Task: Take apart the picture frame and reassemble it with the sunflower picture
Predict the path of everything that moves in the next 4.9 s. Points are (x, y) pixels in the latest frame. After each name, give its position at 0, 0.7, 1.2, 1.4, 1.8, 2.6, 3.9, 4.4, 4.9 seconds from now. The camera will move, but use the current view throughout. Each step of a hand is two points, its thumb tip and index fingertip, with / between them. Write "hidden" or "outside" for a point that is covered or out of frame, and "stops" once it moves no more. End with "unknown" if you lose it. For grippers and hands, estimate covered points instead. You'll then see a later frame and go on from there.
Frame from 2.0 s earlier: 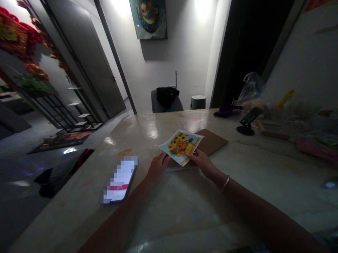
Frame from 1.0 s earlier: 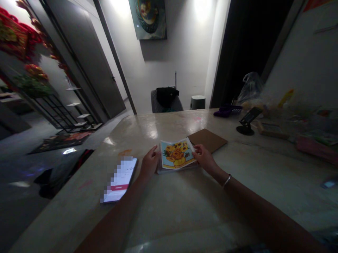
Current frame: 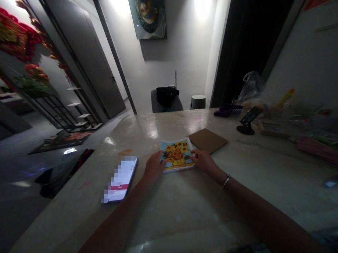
brown backing board with stand: (208, 141) (208, 141) (208, 141) (208, 141) (205, 140) (199, 136) (199, 134) (203, 129) (182, 147)
white picture frame: (178, 158) (178, 158) (178, 158) (178, 158) (178, 158) (177, 159) (175, 152) (176, 154) (173, 158)
right hand: (191, 157)/(190, 153) (192, 157)/(191, 155) (193, 157)/(193, 157) (194, 154)/(194, 154) (213, 143)/(216, 139) (208, 142)/(214, 136) (212, 135)/(217, 130) (213, 131)/(213, 127) (179, 163)/(175, 158)

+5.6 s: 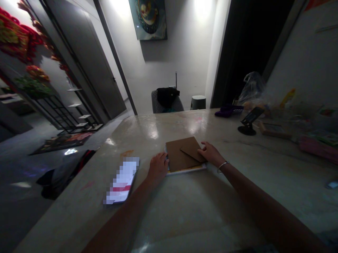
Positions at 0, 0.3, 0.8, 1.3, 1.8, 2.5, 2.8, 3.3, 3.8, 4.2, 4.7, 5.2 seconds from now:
right hand: (199, 150)/(201, 143) (197, 151)/(196, 147) (198, 152)/(195, 150) (200, 151)/(194, 149) (200, 151)/(196, 147) (200, 151)/(196, 148) (199, 152)/(197, 147) (204, 155)/(196, 148) (202, 161)/(194, 147) (200, 165)/(195, 147) (202, 157)/(196, 153) (200, 155)/(195, 147)

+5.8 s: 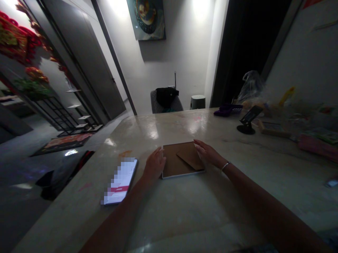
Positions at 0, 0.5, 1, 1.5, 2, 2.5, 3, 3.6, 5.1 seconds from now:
brown backing board with stand: (182, 159) (181, 159) (180, 159) (181, 159) (181, 159) (182, 153) (181, 153) (181, 159) (179, 150)
white picture frame: (182, 160) (181, 160) (181, 160) (181, 160) (182, 160) (182, 154) (181, 155) (181, 160) (179, 151)
right hand: (196, 148)/(192, 142) (187, 168)/(185, 150) (186, 169)/(183, 153) (187, 166)/(182, 154) (187, 164)/(183, 155) (189, 157)/(183, 152) (188, 157)/(184, 153) (197, 147)/(197, 131) (189, 156)/(184, 149)

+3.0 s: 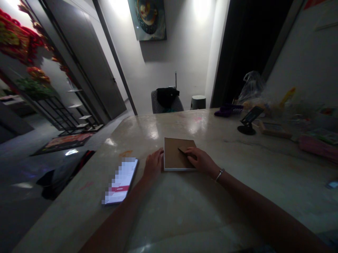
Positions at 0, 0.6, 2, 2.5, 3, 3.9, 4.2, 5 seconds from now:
left hand: (162, 154)/(165, 149) (162, 155)/(155, 141) (159, 153)/(160, 157) (163, 155)/(165, 154) (167, 163)/(168, 156) (168, 161)/(169, 164) (169, 163)/(168, 168) (162, 150)/(172, 163)
right hand: (189, 158)/(184, 153) (198, 147)/(198, 131) (190, 156)/(185, 149) (187, 161)/(185, 165) (200, 165)/(201, 168) (210, 157)/(205, 160) (209, 158)/(205, 161) (200, 142)/(200, 157)

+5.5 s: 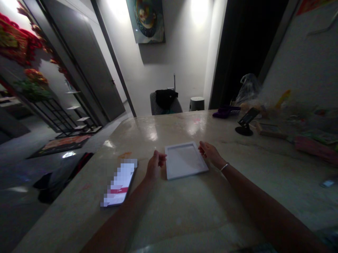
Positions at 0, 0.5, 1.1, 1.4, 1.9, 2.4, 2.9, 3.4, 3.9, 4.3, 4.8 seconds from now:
brown backing board with stand: hidden hidden (185, 156) (180, 155) (171, 159) (179, 160) (177, 166) (182, 169) (182, 171) stops
white picture frame: (185, 160) (182, 155) (179, 151) (176, 153) (171, 161) (179, 162) (177, 167) (182, 169) (182, 172) stops
left hand: (157, 150)/(166, 158) (167, 156)/(168, 155) (156, 149)/(167, 148) (144, 146)/(158, 144) (156, 151)/(164, 153) (167, 156)/(168, 156) (161, 155)/(162, 151) (162, 157)/(165, 154) (161, 152)/(164, 151) stops
right hand: (200, 142)/(199, 151) (198, 143)/(194, 142) (188, 153)/(182, 149) (186, 159)/(179, 153) (185, 159)/(180, 155) (184, 166)/(181, 153) (183, 166)/(181, 156) unknown

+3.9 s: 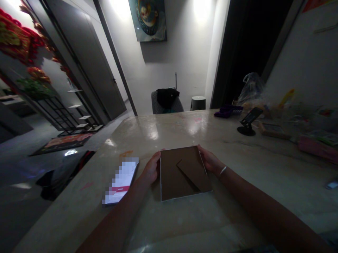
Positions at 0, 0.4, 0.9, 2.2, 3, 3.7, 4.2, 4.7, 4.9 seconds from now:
brown backing board with stand: (183, 171) (183, 172) (182, 172) (185, 154) (182, 148) (182, 152) (182, 154) (181, 148) (189, 139)
white picture frame: (183, 172) (183, 173) (182, 173) (185, 156) (182, 151) (182, 156) stops
left hand: (163, 152)/(166, 151) (163, 152)/(164, 149) (163, 152)/(165, 151) (168, 157)/(172, 154) (166, 154)/(171, 151) (164, 156)/(167, 152) (167, 158)/(169, 156) (168, 157)/(171, 154) (168, 161)/(170, 155)
right hand: (196, 146)/(190, 151) (196, 147)/(192, 147) (196, 147)/(192, 145) (200, 146)/(195, 145) (199, 146)/(193, 148) (198, 149)/(194, 147) (187, 160)/(187, 153) (191, 154)/(188, 150) (197, 147)/(194, 144)

